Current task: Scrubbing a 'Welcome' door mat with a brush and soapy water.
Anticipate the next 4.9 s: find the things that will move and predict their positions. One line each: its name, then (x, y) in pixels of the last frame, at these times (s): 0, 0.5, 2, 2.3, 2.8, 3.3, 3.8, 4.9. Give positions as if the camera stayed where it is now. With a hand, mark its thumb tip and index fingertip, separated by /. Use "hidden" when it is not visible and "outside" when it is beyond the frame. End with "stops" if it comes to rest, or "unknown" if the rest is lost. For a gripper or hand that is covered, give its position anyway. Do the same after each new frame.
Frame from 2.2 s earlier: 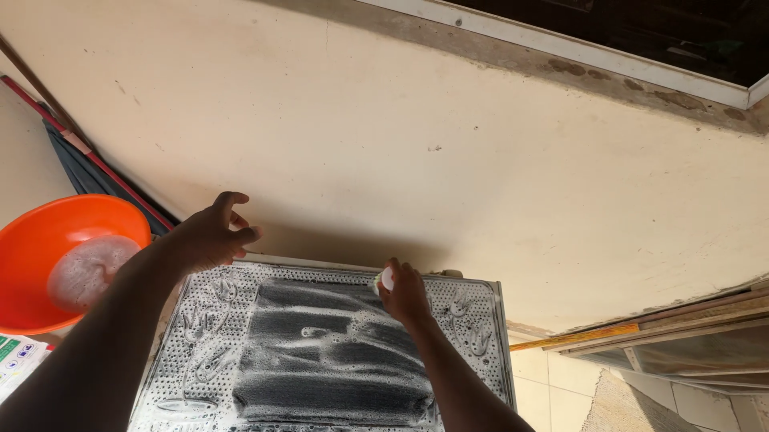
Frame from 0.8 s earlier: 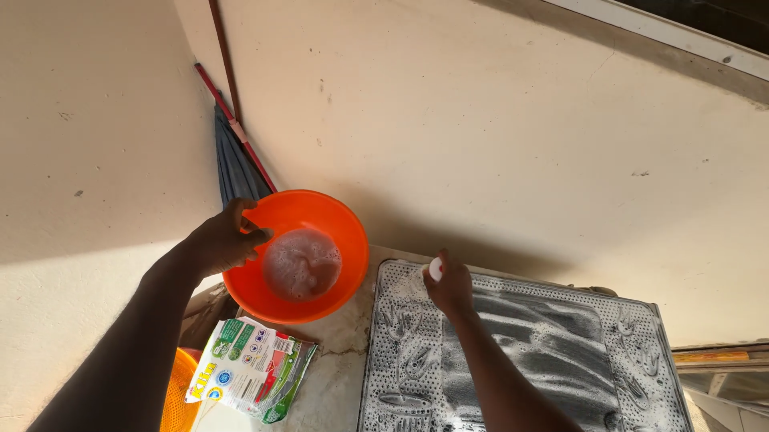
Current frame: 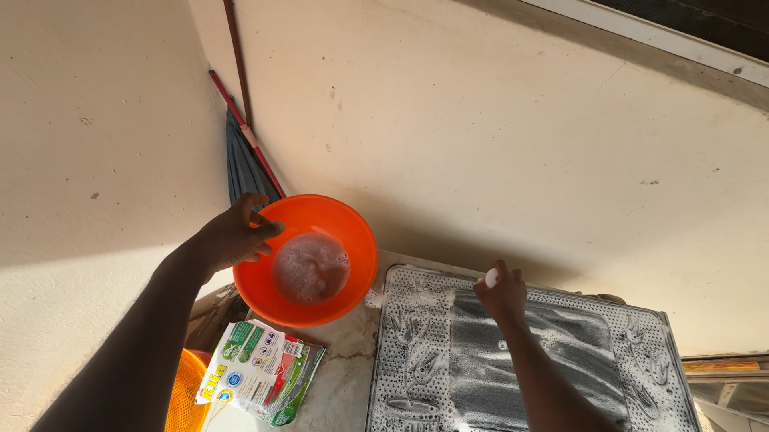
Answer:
small scrub brush with green and white bristles: (489, 280) (464, 293) (562, 313) (623, 328) (608, 342) (622, 366) (644, 408) outside
left hand: (285, 224)/(265, 204) (318, 213)/(300, 193) (506, 250)/(470, 225) (501, 265)/(463, 236) (529, 275)/(489, 243) (518, 282)/(477, 251) (472, 289)/(440, 258) (466, 333)/(440, 299)
right hand: (481, 281)/(491, 266) (456, 296)/(463, 282) (556, 321)/(562, 301) (615, 333)/(628, 324) (602, 348)/(610, 333) (607, 372)/(621, 360) (627, 413)/(640, 402) outside

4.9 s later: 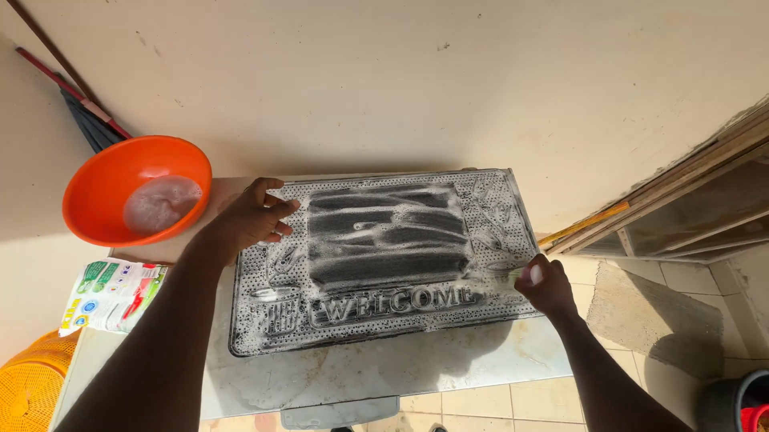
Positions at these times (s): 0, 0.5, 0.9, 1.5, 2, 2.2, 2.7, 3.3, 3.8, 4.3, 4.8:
small scrub brush with green and white bristles: (527, 276) (489, 287) (548, 275) (359, 316) (452, 286) (485, 290) (343, 323) (516, 264) (493, 266) (315, 306) (305, 256)
left hand: (299, 206)/(285, 192) (366, 218)/(340, 205) (351, 231)/(328, 214) (264, 266)/(251, 244) (228, 259)/(217, 240) (227, 258)/(218, 240) (276, 248)/(258, 233) (349, 207)/(326, 197) (229, 199)/(278, 199) (27, 265)/(130, 249) outside/(36, 305)
right hand: (506, 282)/(514, 272) (483, 299)/(483, 277) (539, 277)/(550, 264) (357, 330)/(357, 299) (446, 296)/(452, 280) (473, 298)/(483, 285) (339, 338)/(340, 305) (510, 271)/(517, 261) (486, 265)/(496, 253) (306, 310)/(316, 289) (290, 267)/(297, 241)

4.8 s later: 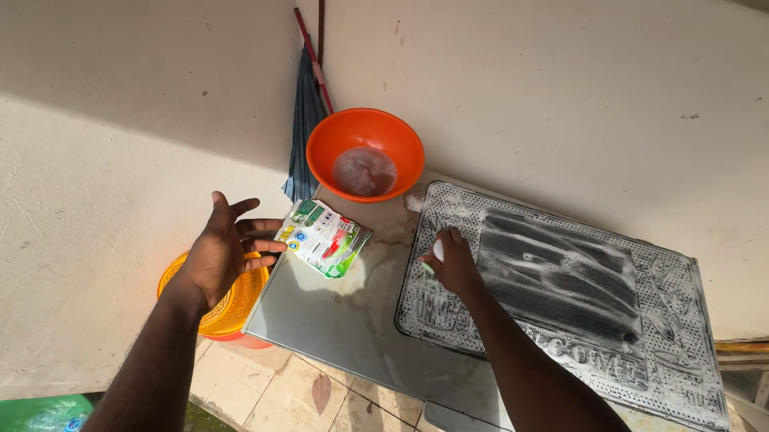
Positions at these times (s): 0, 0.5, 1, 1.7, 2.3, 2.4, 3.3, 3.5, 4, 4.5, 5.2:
small scrub brush with green and white bristles: (435, 256) (412, 252) (449, 201) (434, 185) (411, 251) (430, 215) (429, 257) (422, 271) (417, 249) (458, 323) (628, 365)
left hand: (211, 190)/(259, 201) (271, 159)/(300, 180) (264, 170)/(285, 188) (297, 162)/(304, 179) (327, 128)/(334, 149) (320, 135)/(327, 154) (286, 167)/(312, 180) (267, 187)/(299, 195) (158, 258)/(217, 256) (341, 241)/(360, 240) (519, 259)/(505, 261)
right hand: (418, 259)/(433, 239) (412, 270)/(408, 248) (442, 208)/(450, 195) (424, 195)/(435, 177) (405, 256)/(410, 245) (421, 222)/(431, 210) (420, 265)/(424, 241) (412, 280)/(419, 258) (412, 259)/(417, 233) (452, 335)/(453, 311) (623, 368)/(633, 360)

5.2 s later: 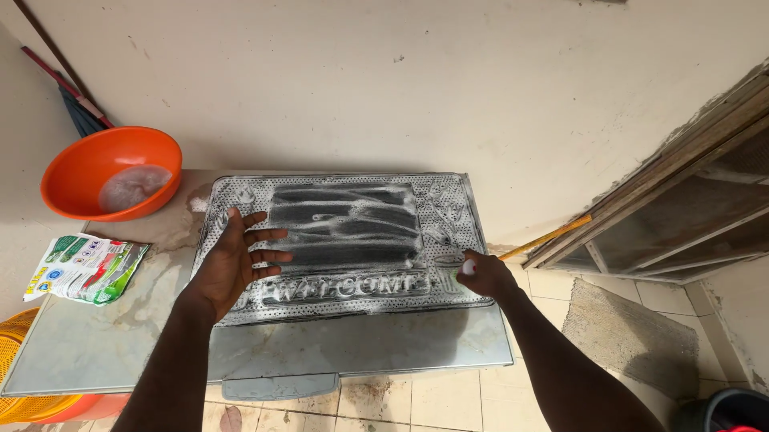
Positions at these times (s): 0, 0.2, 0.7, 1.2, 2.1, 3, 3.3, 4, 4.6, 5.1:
small scrub brush with green and white bristles: (464, 271) (449, 267) (284, 276) (307, 283) (434, 270) (443, 231) (438, 207) (386, 183) (448, 185) (357, 182)
left hand: (230, 207)/(269, 216) (195, 208)/(240, 217) (17, 207)/(99, 220) (57, 201)/(126, 215) (237, 204)/(273, 213) (221, 167)/(254, 188) (245, 148)/(274, 170) (273, 124)/(292, 150) (293, 114)/(313, 142) (140, 150)/(181, 168)
right hand: (458, 275)/(468, 265) (443, 273)/(453, 257) (274, 288)/(285, 264) (295, 294)/(305, 272) (426, 277)/(435, 261) (434, 241)/(441, 229) (429, 215)/(435, 201) (381, 187)/(384, 174) (443, 184)/(448, 176) (353, 181)/(359, 170)

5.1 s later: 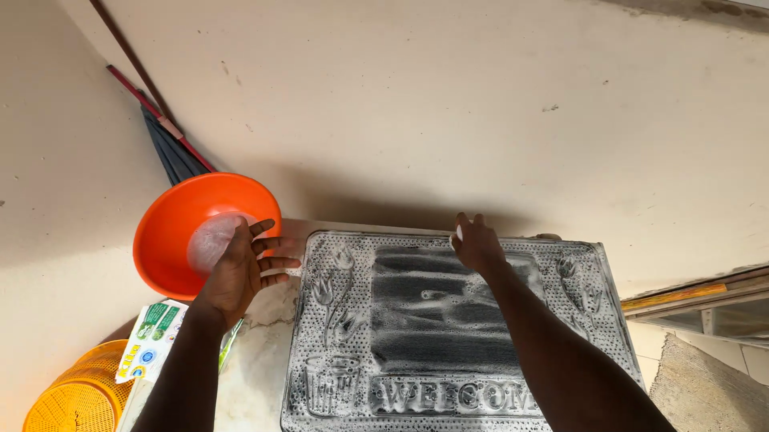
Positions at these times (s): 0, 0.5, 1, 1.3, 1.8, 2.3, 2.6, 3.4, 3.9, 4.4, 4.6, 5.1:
small scrub brush with green and white bristles: (457, 236) (331, 234) (431, 242) (515, 257) (544, 264) (441, 253) (350, 270) (349, 245) (341, 259) (337, 313) (338, 305) (341, 284)
left hand: (238, 220)/(276, 229) (126, 232)/(192, 237) (191, 214)/(244, 222) (293, 225)/(330, 228) (513, 258)/(484, 244) (462, 265)/(438, 247) (364, 277)/(350, 267) (348, 258)/(340, 230) (346, 291)/(354, 275) (327, 310)/(331, 295) (319, 278)/(325, 256) (350, 324)/(352, 294)
right hand: (453, 235)/(460, 221) (326, 236)/(329, 224) (426, 237)/(435, 231) (527, 258)/(528, 260) (553, 279)/(551, 254) (473, 281)/(465, 251) (447, 257)/(440, 243) (486, 279)/(484, 270) (485, 286)/(483, 274) (507, 291)/(502, 278) (540, 314)/(534, 300) (583, 353)/(575, 338)

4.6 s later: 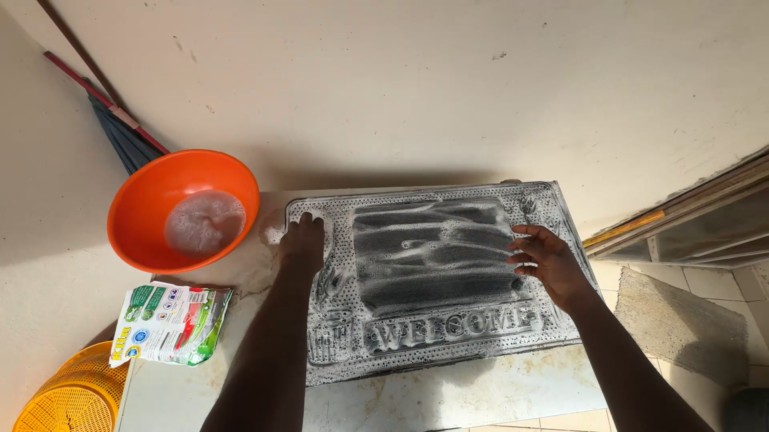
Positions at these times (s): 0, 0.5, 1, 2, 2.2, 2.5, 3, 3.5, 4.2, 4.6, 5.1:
small scrub brush with green and white bristles: (334, 274) (335, 255) hidden hidden hidden (330, 227) (320, 272) (337, 310) hidden hidden hidden
left hand: (311, 251)/(315, 230) (348, 291)/(347, 262) (353, 327)/(346, 297) (348, 227)/(339, 196) (347, 230)/(341, 195) (330, 249)/(326, 216) (331, 297)/(316, 265) (347, 325)/(330, 293) (321, 256)/(315, 224) (323, 227)/(323, 203) (456, 221)/(463, 194)
right hand: (522, 247)/(515, 237) (563, 275)/(555, 265) (530, 244)/(518, 232) (537, 229)/(529, 222) (533, 230)/(528, 224) (506, 222)/(501, 214) (490, 189)/(481, 183) (506, 191)/(495, 185) (516, 212)/(509, 204) (553, 235)/(547, 228) (643, 248)/(634, 239)

